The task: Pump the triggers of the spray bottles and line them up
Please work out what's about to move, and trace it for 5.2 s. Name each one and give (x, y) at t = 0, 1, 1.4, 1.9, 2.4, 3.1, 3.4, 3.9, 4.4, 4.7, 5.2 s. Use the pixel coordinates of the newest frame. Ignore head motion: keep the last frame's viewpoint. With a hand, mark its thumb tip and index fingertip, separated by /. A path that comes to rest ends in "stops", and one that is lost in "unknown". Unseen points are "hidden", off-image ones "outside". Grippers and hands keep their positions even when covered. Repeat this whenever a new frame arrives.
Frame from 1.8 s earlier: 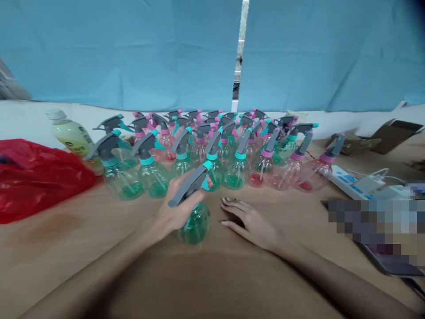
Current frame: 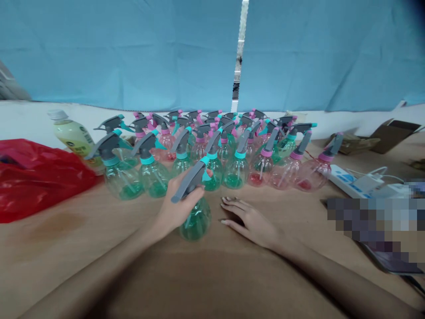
green spray bottle with grey trigger head: (194, 206) (192, 206) (192, 206) (195, 207) (141, 221) (70, 195) (81, 186) (80, 179) stops
green spray bottle with grey trigger head: (120, 171) (120, 171) (120, 171) (120, 171) (120, 171) (122, 180) (125, 179) (117, 192) (139, 228) (182, 213) (191, 211)
left hand: (202, 188)/(211, 174) (200, 185)/(206, 183) (201, 184)/(205, 181) (206, 196)/(201, 186) (135, 224)/(136, 202) (60, 190)/(68, 185) (74, 182)/(78, 175) (47, 207)/(40, 193) (143, 209)/(144, 191) (190, 193)/(197, 172) (201, 195)/(212, 175)
right hand: (226, 225)/(220, 206) (226, 224)/(220, 206) (226, 225)/(220, 206) (225, 226)/(219, 207) (182, 216)/(183, 203) (97, 192)/(121, 164) (100, 189)/(124, 164) (91, 205)/(120, 176) (116, 254)/(144, 211) (168, 238)/(187, 196) (223, 224)/(219, 203)

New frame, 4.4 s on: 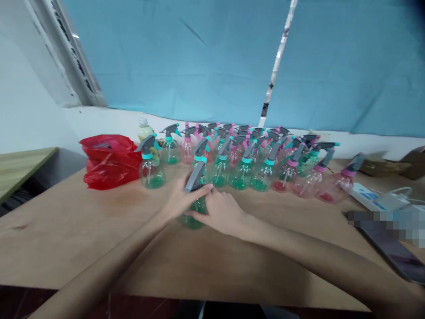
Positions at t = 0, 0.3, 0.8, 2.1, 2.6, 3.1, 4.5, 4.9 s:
green spray bottle with grey trigger head: (195, 202) (224, 196) (233, 195) (234, 192) stops
left hand: (210, 184)/(204, 174) (238, 180)/(242, 166) (245, 182)/(253, 170) (246, 178)/(250, 170) (245, 178)/(250, 168) (247, 176)/(250, 166) (244, 176)/(247, 167) (243, 176)/(247, 166)
right hand: (189, 211)/(200, 190) (222, 207)/(230, 184) (255, 211)/(249, 197) stops

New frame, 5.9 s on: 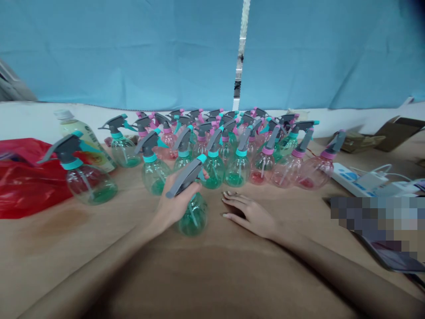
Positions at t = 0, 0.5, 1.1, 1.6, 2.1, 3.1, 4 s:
left hand: (200, 183)/(208, 174) (200, 183)/(203, 182) (199, 182)/(205, 161) (201, 180)/(207, 163) (200, 181)/(207, 166) stops

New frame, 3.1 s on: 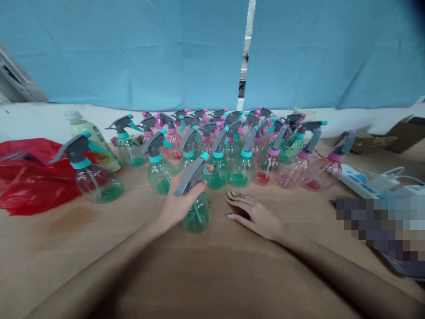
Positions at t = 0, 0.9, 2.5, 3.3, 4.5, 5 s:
green spray bottle with grey trigger head: (195, 199) (195, 199) (195, 199) hidden (128, 179) (128, 174)
green spray bottle with grey trigger head: (160, 167) (160, 167) (160, 167) (160, 167) (153, 173) (153, 173)
right hand: (232, 218)/(226, 201) (232, 219)/(226, 201) (232, 218)/(226, 201) (234, 219)/(228, 203) (148, 178)/(167, 155) (143, 177)/(164, 153)

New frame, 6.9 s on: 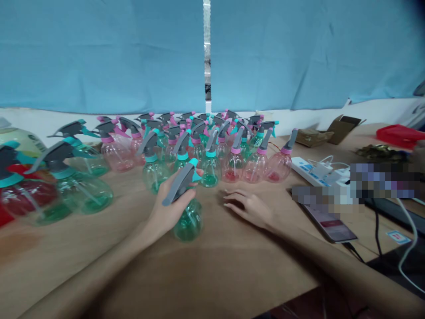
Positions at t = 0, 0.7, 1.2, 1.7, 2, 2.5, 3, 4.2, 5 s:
left hand: (194, 189)/(201, 172) (196, 185)/(202, 173) (195, 187)/(202, 178) (196, 186)/(201, 178) (196, 185)/(200, 171) (196, 186)/(198, 182) (196, 186)/(200, 179) (195, 187)/(201, 175) (195, 187)/(201, 172)

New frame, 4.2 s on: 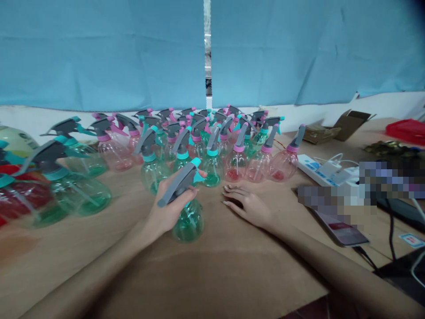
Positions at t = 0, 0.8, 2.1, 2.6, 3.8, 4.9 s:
left hand: (196, 188)/(201, 176) (195, 188)/(202, 172) (196, 188)/(202, 173) (196, 188)/(202, 172) (191, 191)/(199, 187) unknown

